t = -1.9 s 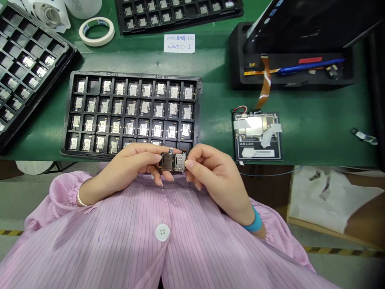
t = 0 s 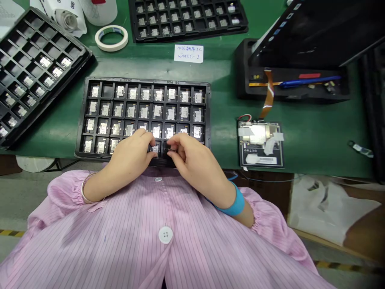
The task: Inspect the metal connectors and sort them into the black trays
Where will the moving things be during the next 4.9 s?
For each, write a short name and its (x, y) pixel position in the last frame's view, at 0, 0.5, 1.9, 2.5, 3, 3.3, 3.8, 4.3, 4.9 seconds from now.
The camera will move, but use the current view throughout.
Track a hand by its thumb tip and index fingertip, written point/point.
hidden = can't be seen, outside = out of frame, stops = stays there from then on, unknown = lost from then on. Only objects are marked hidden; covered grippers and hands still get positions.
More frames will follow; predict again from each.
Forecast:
metal connector: (155, 149) (157, 147) (163, 163) stops
metal connector: (171, 149) (182, 151) (174, 167) (177, 165) (177, 166) (176, 165) (177, 163) (176, 163) (174, 164)
left hand: (152, 151)/(152, 147) (158, 152)/(160, 142) (170, 168)/(176, 157) (160, 159)/(176, 156) (161, 160)/(177, 157) (161, 159)/(177, 156) stops
right hand: (176, 150)/(169, 149) (184, 151)/(191, 155) (171, 170)/(185, 172) (177, 163)/(189, 169) stops

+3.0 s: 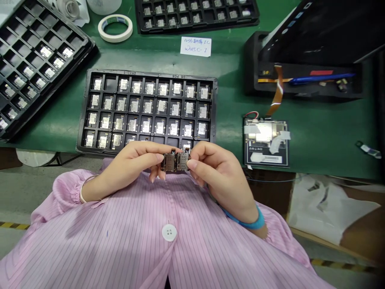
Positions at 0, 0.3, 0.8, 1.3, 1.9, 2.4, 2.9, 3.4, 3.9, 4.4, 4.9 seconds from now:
metal connector: (170, 162) (169, 161) (169, 161) (169, 160) (167, 160) (160, 145) (164, 145) (164, 145) hidden hidden hidden
metal connector: (182, 162) (182, 161) (183, 160) (181, 160) (179, 160) (174, 147) (174, 145) (163, 140) hidden hidden hidden
metal connector: hidden hidden hidden hidden hidden hidden hidden (122, 143) (136, 142) (137, 145) (139, 154)
metal connector: hidden hidden hidden hidden hidden hidden (146, 144) (146, 144) (150, 142) (144, 149) (144, 155)
left hand: (166, 156)/(182, 153) (166, 155)/(183, 153) (167, 154)/(183, 151) (166, 154)/(184, 150) (164, 154)/(181, 151) (155, 143)/(161, 132) (143, 138)/(149, 126) (127, 144)/(130, 140) (134, 144)/(133, 140) (136, 146)/(137, 137) (143, 156)/(142, 139)
right hand: (184, 159)/(196, 167) (183, 158)/(195, 166) (184, 156)/(195, 165) (183, 156)/(193, 165) (182, 158)/(193, 166) (178, 149)/(183, 155) (174, 157)/(179, 154) (163, 153)/(164, 140) (153, 145)/(149, 143) (148, 144)/(148, 136) (152, 148)/(153, 138)

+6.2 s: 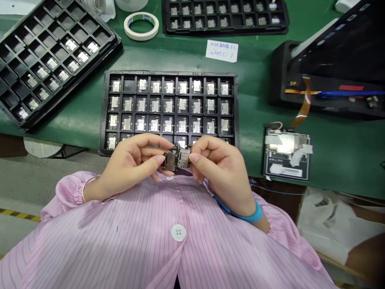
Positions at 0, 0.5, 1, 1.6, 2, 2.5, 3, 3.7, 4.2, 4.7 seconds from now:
metal connector: (170, 161) (168, 159) (165, 159) (164, 158) (163, 158) (161, 159) (159, 159) (159, 156) (157, 148) (153, 142)
metal connector: (183, 158) (182, 156) (179, 157) (177, 157) (174, 157) (171, 158) (167, 159) (166, 155) (175, 147) (166, 143)
left hand: (170, 156)/(173, 147) (167, 155)/(170, 146) (165, 155)/(168, 146) (166, 155)/(167, 145) (164, 155)/(167, 144) (163, 155)/(166, 144) (166, 160)/(167, 145) (163, 163)/(169, 145) (154, 151)/(158, 138) (146, 143)/(150, 136)
right hand: (186, 153)/(195, 161) (185, 151)/(193, 159) (183, 152)/(191, 160) (181, 153)/(189, 160) (179, 154)/(187, 160) (175, 156)/(182, 162) (168, 153)/(176, 160) (171, 152)/(177, 158) (180, 145)/(185, 152) (171, 144)/(175, 148)

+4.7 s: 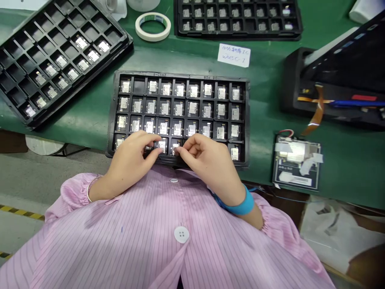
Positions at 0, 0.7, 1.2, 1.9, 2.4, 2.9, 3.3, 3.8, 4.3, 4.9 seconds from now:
metal connector: hidden (134, 145) (133, 146) (154, 158) (155, 157) (155, 156) (155, 156) (155, 157) (157, 160) (156, 156)
metal connector: hidden (148, 146) (167, 144) (164, 159) (164, 159) (164, 157) (164, 157) (163, 156) (164, 156) (168, 155)
left hand: (155, 146)/(159, 139) (133, 146)/(133, 142) (133, 148)/(134, 145) (160, 156)/(158, 148) (160, 156)/(159, 148) (162, 162)/(161, 147) (160, 163)/(162, 148) (161, 164)/(162, 146) (168, 174)/(165, 147) (160, 163)/(163, 144)
right hand: (180, 148)/(185, 153) (154, 145)/(148, 144) (167, 139)/(171, 141) (162, 156)/(172, 157) (163, 157)/(173, 161) (165, 154)/(174, 160) (162, 156)/(174, 159) (162, 153)/(173, 158) (164, 154)/(174, 157) (165, 150)/(178, 156)

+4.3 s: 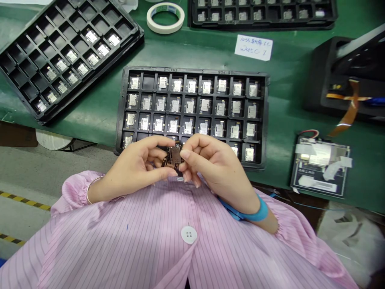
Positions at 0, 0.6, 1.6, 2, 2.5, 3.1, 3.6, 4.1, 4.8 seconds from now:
metal connector: (168, 159) (166, 154) (164, 141) (164, 144) (164, 146) stops
metal connector: (176, 155) (180, 153) (180, 155) (179, 156) (179, 159) (179, 160) stops
left hand: (179, 174)/(176, 145) (171, 162)/(175, 142) (167, 162)/(176, 146) (168, 164)/(177, 149) (169, 165)/(176, 152) (169, 165)/(175, 152) (167, 164)/(174, 154) stops

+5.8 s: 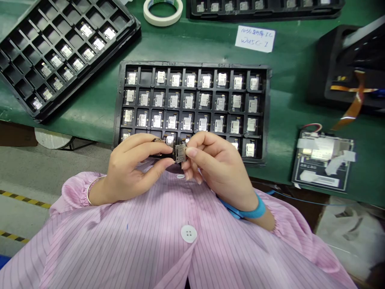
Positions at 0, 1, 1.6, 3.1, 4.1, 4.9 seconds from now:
metal connector: (161, 143) (166, 149) (165, 150) (163, 150) (142, 139) (142, 139)
metal connector: (180, 153) (182, 149) (181, 150) (175, 150) (156, 139) hidden
left hand: (169, 157)/(171, 152) (166, 162)/(176, 136) (165, 161)/(173, 138) (163, 160)/(161, 140) (127, 137)/(128, 130) (126, 139)/(126, 136)
right hand: (182, 146)/(190, 153) (185, 142)/(192, 150) (183, 145)/(190, 152) (176, 144)/(186, 153) (155, 140)/(156, 139) (143, 143)/(142, 141)

